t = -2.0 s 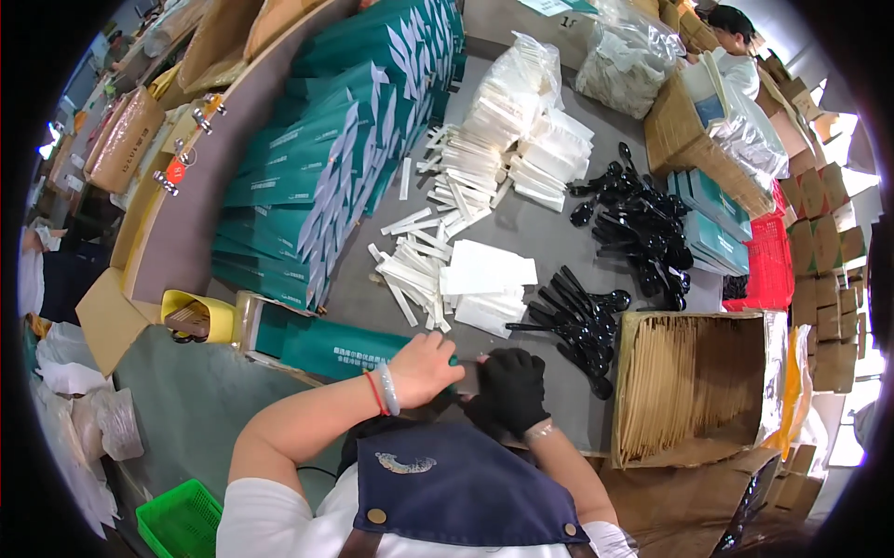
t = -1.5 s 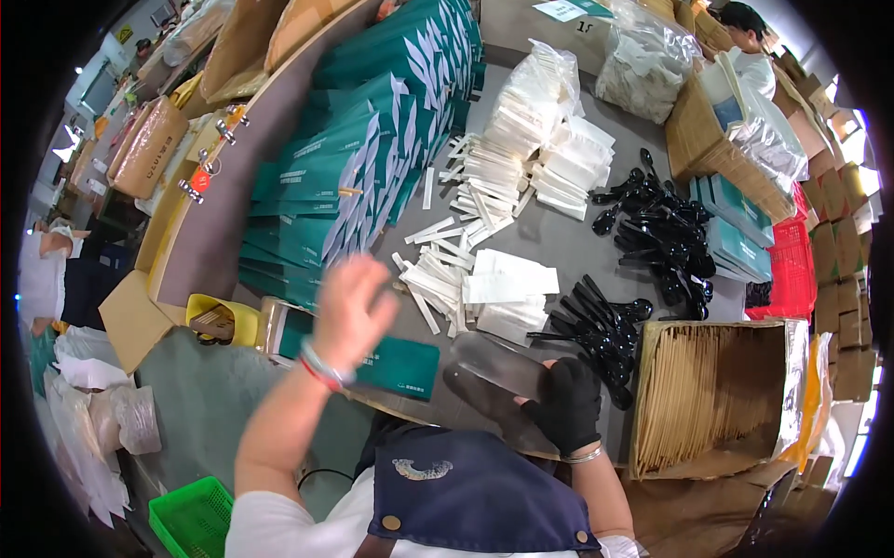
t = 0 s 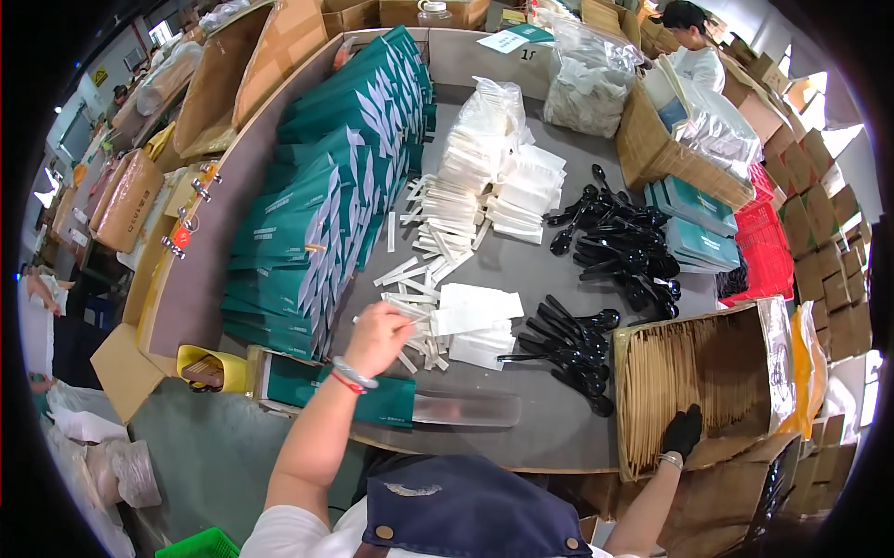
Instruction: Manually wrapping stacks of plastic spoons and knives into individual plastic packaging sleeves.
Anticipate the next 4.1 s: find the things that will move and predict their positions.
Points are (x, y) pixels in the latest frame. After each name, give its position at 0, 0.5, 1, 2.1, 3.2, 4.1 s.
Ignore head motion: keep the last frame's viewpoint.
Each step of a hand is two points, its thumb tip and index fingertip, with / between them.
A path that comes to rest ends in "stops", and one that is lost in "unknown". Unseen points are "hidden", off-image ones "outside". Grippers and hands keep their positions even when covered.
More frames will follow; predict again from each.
clear plastic loading guide: (461, 409) (461, 409) (461, 409) (461, 409) (504, 386) (438, 402)
teal packaging sleeve: (346, 395) (346, 395) (346, 395) (336, 391) (276, 206) hidden
pair of wooden chopsticks: hidden (578, 359) (486, 372) hidden hidden hidden
left hand: (410, 331)/(407, 326) (451, 352)/(450, 341) (432, 435)/(444, 418) (442, 412)/(459, 382) (306, 231)/(300, 209) (422, 404)/(387, 355)
right hand: (679, 410)/(678, 414) (565, 392)/(565, 394) (524, 387)/(527, 377) (456, 423)/(460, 396) (524, 422)/(543, 399) (447, 429)/(455, 390)

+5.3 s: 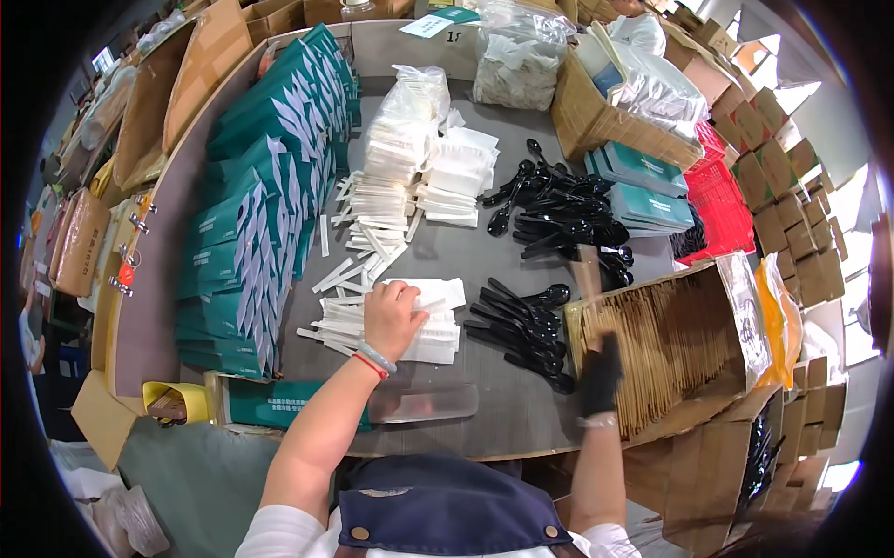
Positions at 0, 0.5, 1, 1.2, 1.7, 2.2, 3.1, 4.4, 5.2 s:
teal packaging sleeve: (293, 406) (293, 406) (293, 406) (293, 406) (295, 404) (320, 402) hidden hidden hidden
pair of wooden chopsticks: (591, 290) (493, 292) (407, 403) (517, 355) (416, 413) hidden hidden hidden hidden
folded white napkin: (430, 293) (432, 295) (422, 412) (420, 410) (401, 399) hidden hidden hidden hidden
folded white napkin: hidden hidden hidden hidden hidden hidden hidden (430, 296) (426, 403)
black plastic spoon: hidden hidden (450, 396) (447, 399) (423, 400) hidden hidden hidden hidden
left hand: (423, 317)/(418, 295) (427, 317)/(421, 305) (404, 428)/(404, 405) (396, 437)/(402, 408) (377, 432)/(373, 389) (406, 418)/(422, 385) (378, 406)/(331, 361) (424, 308)/(421, 293) (401, 433)/(407, 414)
right hand: (591, 341)/(593, 336) (522, 316)/(526, 315) (449, 400)/(449, 392) (484, 378)/(485, 371) (465, 413)/(448, 396) (417, 425)/(426, 396) (460, 426)/(470, 387) (652, 384)/(653, 384) (509, 345)/(508, 340)

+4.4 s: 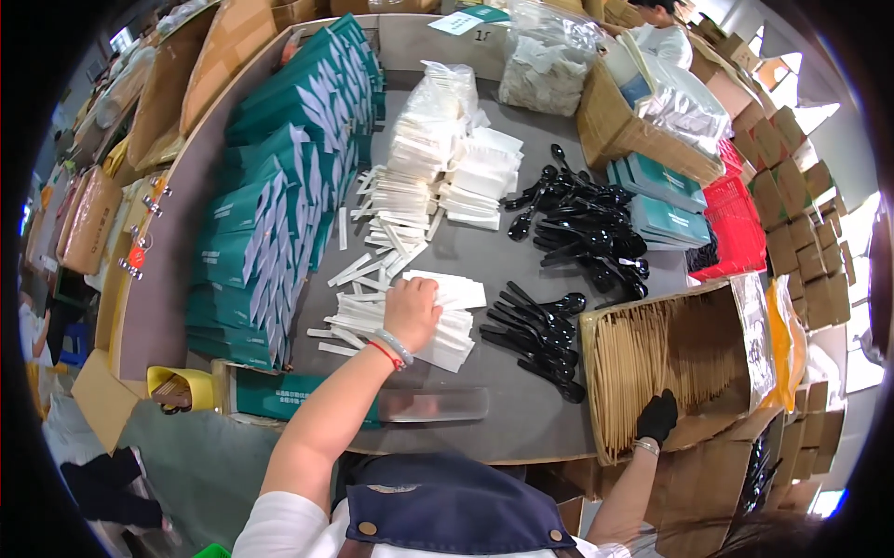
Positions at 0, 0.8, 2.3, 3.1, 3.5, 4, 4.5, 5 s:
clear plastic loading guide: (432, 405) (432, 405) (421, 412) (422, 406) (401, 412) (424, 413) stops
pair of wooden chopsticks: hidden hidden hidden hidden hidden hidden (547, 306) (473, 348)
folded white napkin: (444, 296) (435, 403) hidden hidden hidden hidden hidden hidden
folded white napkin: hidden hidden hidden hidden hidden (436, 343) (451, 393) (432, 412)
left hand: (438, 307)/(436, 293) (408, 432)/(415, 413) (389, 415)/(404, 404) (391, 408)/(348, 359) (357, 370)/(347, 351) (419, 358)/(420, 349) (430, 396)/(425, 386) (408, 439)/(419, 418)
right hand: (657, 395)/(658, 396) (521, 349)/(520, 344) (444, 424)/(455, 386) (462, 427)/(475, 389) (457, 401)/(471, 370) (650, 387)/(658, 384) (570, 349)/(572, 341) (507, 369)/(509, 359)

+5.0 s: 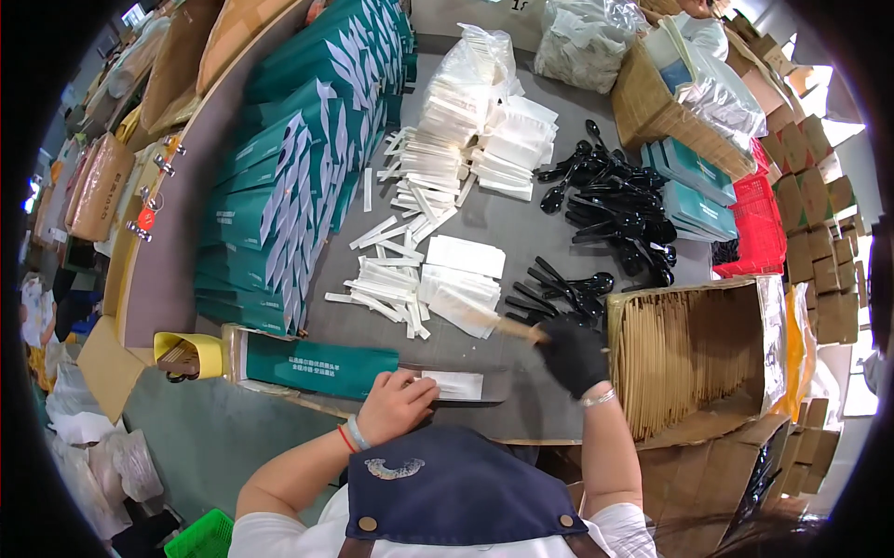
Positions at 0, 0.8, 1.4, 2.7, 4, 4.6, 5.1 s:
clear plastic loading guide: (455, 389) (455, 389) (455, 389) (466, 372) (456, 384) stops
teal packaging sleeve: (321, 368) (319, 366) (346, 372) hidden hidden hidden hidden
pair of wooden chopsticks: (497, 322) (453, 388) hidden hidden hidden hidden hidden
pair of wooden chopsticks: hidden hidden hidden hidden hidden (545, 320) (453, 383)
folded white napkin: (451, 386) (425, 383) hidden hidden hidden hidden hidden
folded white napkin: hidden hidden hidden hidden (466, 310) (463, 382) (446, 383)
left hand: (423, 413)/(438, 392) (397, 403)/(401, 362) (427, 389)/(445, 361) (403, 377)/(370, 327) (439, 317)/(450, 299) (441, 390)/(442, 374) (429, 417)/(443, 388)
right hand: (531, 346)/(534, 337) (502, 400)/(492, 378) (447, 404)/(457, 377) (485, 399)/(499, 359) (670, 384)/(674, 383) (567, 343)/(574, 337) (481, 391)/(480, 378)

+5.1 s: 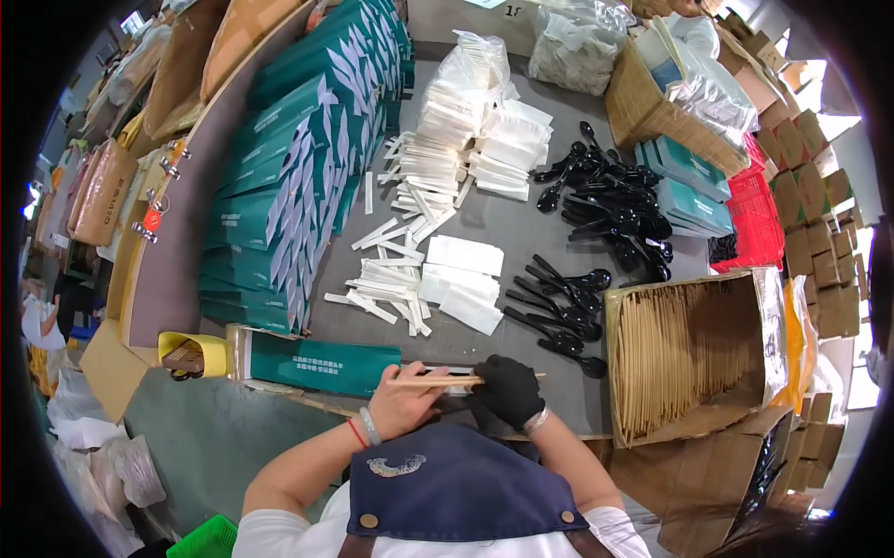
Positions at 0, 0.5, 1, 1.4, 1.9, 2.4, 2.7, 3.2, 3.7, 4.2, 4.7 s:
clear plastic loading guide: (455, 382) (455, 382) (455, 382) (462, 380) (468, 365) (439, 376) (454, 376) stops
teal packaging sleeve: (324, 365) (321, 364) (350, 366) (343, 372) hidden hidden hidden hidden hidden hidden hidden
pair of wooden chopsticks: hidden hidden hidden hidden hidden hidden hidden hidden (534, 302) (448, 361) (457, 372)
folded white napkin: (447, 379) (421, 375) hidden hidden hidden hidden hidden hidden hidden hidden hidden
folded white napkin: hidden hidden hidden (468, 311) (468, 311) (468, 311) (468, 311) (477, 313) (479, 359) (456, 378) (435, 375)
left hand: (431, 413)/(444, 384) (401, 400)/(402, 358) (427, 395)/(440, 354) (422, 387)/(439, 374) (375, 340)/(353, 294) (403, 373)/(371, 324) (367, 316)/(367, 312) (450, 316)/(456, 300) (454, 365)/(450, 350) (418, 409)/(432, 386) (401, 402)/(410, 370)
right hand: (482, 386)/(480, 374) (475, 387)/(460, 370) (443, 391)/(456, 380) (453, 395)/(462, 361) (481, 390)/(494, 352) (426, 396)/(433, 358) (558, 356)/(572, 345) (659, 376)/(662, 380) (559, 342)/(562, 335) (501, 368)/(501, 357) (512, 387)/(493, 371)

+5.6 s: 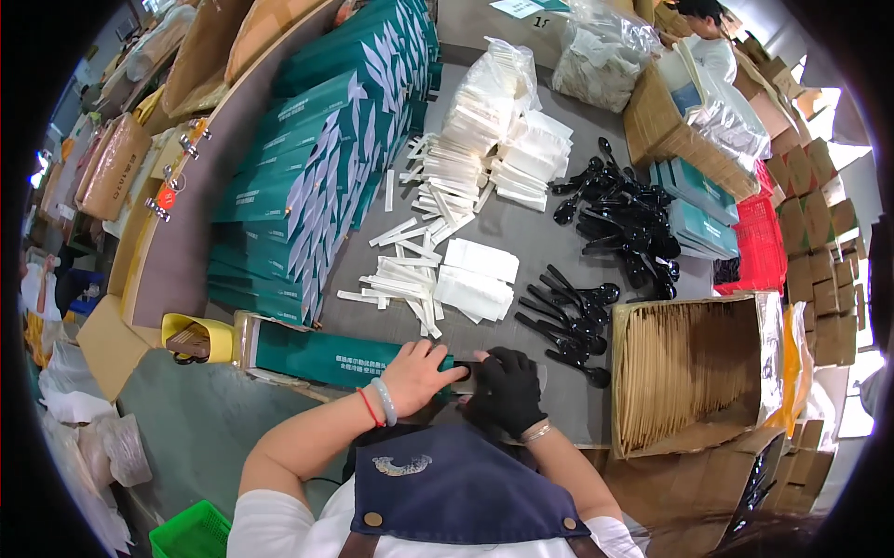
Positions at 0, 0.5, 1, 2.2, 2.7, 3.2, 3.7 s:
clear plastic loading guide: (475, 374) (499, 308) (480, 375) (462, 378) stops
pair of wooden chopsticks: hidden hidden hidden hidden (632, 328) (565, 342) (571, 345)
left hand: (434, 388)/(459, 368) (351, 231)/(370, 219) (416, 376)/(382, 324) (389, 291)/(384, 286) (392, 286)/(388, 284) (393, 285)/(393, 279) (444, 302)/(450, 284)
right hand: (463, 396)/(477, 363) (512, 355)/(542, 318) (496, 401)/(513, 365) (663, 395)/(666, 400) (626, 383)/(631, 376) (577, 383)/(586, 373) (570, 386)/(579, 377)

